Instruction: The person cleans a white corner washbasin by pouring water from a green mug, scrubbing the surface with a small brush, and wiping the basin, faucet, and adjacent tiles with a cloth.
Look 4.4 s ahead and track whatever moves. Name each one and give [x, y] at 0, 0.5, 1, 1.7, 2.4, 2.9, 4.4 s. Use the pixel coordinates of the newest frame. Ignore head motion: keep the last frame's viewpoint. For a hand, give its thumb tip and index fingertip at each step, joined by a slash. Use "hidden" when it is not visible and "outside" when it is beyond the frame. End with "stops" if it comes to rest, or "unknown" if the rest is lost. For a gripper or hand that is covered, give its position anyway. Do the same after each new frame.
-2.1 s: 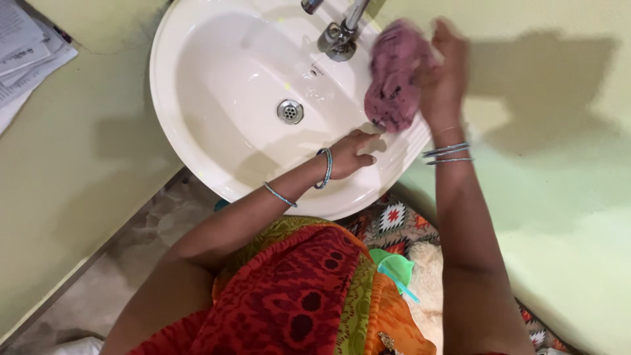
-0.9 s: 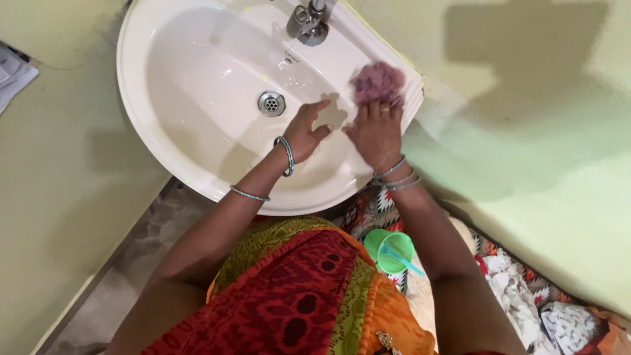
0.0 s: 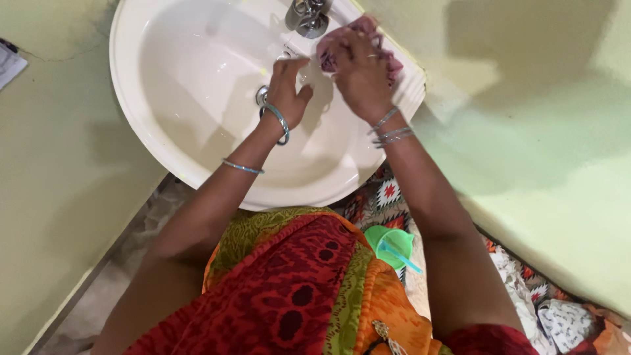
pink patterned cloth: [357, 49] [375, 65] [366, 102] [366, 71] [400, 85] [386, 101] [224, 188]
left hand: [310, 89]/[306, 58] [313, 102]/[311, 81] [316, 105]/[316, 87] [321, 113]/[321, 96] [349, 109]/[360, 81] [375, 112]/[387, 100] [206, 161]/[206, 156]
right hand: [338, 77]/[333, 47] [354, 89]/[364, 49] [360, 122]/[359, 104] [362, 95]/[360, 69] [414, 92]/[418, 69] [380, 115]/[388, 98] [234, 182]/[226, 164]

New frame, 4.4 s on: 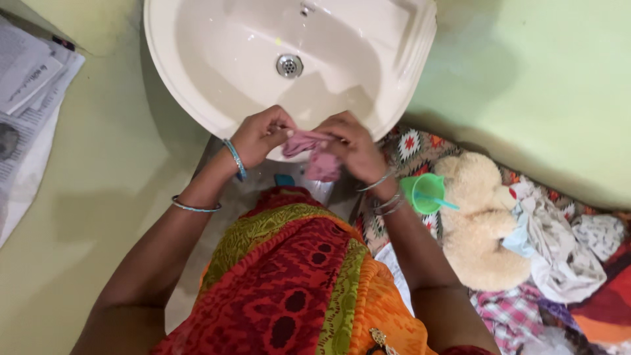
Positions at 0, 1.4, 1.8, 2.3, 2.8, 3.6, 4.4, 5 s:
pink patterned cloth: [314, 153] outside outside outside outside outside outside outside
left hand: [293, 130]/[291, 126] [320, 5]/outside [300, 6]/outside outside outside outside outside outside
right hand: [324, 146]/[316, 130] [374, 9]/outside outside outside outside outside outside outside

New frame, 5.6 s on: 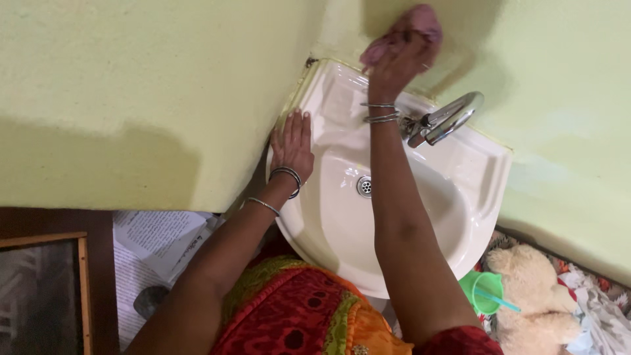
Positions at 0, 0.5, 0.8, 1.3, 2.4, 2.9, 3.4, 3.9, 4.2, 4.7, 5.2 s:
pink patterned cloth: [404, 37] [333, 67] [323, 105] [361, 129] [330, 116] [382, 117] [379, 128] [322, 137] [348, 122] [332, 55] [325, 88]
left hand: [305, 154]/[303, 114] [303, 152]/[301, 113] [305, 154]/[300, 111] [303, 157]/[303, 115] [296, 153]/[297, 112] [293, 151]/[298, 114] [292, 151]/[297, 114] [302, 139]/[303, 109] [312, 157]/[303, 121] [310, 163]/[300, 126] [312, 162]/[300, 127]
right hand: [396, 42]/[414, 28] [324, 86]/[319, 70] [315, 125]/[308, 109] [383, 122]/[391, 106] [316, 135]/[317, 107] [372, 131]/[382, 109] [362, 145]/[376, 119] [321, 164]/[313, 142] [357, 107]/[345, 99] [318, 74]/[322, 57] [302, 109]/[306, 93]

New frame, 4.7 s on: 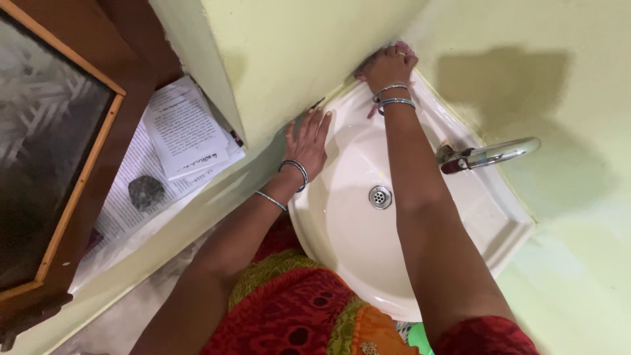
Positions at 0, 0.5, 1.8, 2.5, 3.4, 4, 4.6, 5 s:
pink patterned cloth: [385, 63] [364, 89] [379, 111] [343, 156] [358, 146] [325, 189] [323, 256] [338, 270]
left hand: [318, 151]/[326, 113] [321, 151]/[326, 114] [321, 148]/[330, 117] [324, 160]/[338, 152] [353, 171]/[351, 143] [334, 230]/[328, 203] [330, 294]/[329, 279] [327, 298]/[325, 295]
right hand: [363, 74]/[374, 61] [335, 99]/[345, 86] [372, 117]/[379, 111] [357, 165]/[362, 146] [361, 116]/[367, 105] [326, 177]/[325, 160] [320, 246]/[314, 226] [352, 275]/[352, 242]

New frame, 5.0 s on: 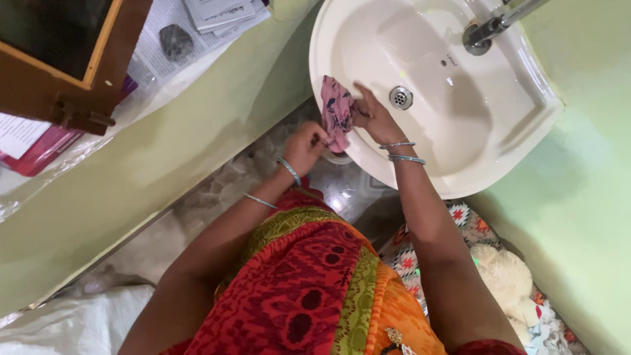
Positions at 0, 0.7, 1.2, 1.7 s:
pink patterned cloth: [336, 112] [389, 40] [377, 6] [354, 10]
left hand: [323, 140]/[322, 134] [332, 27]/[335, 16] [354, 36]/[357, 3] [347, 36]/[346, 15]
right hand: [350, 122]/[352, 87] outside outside outside

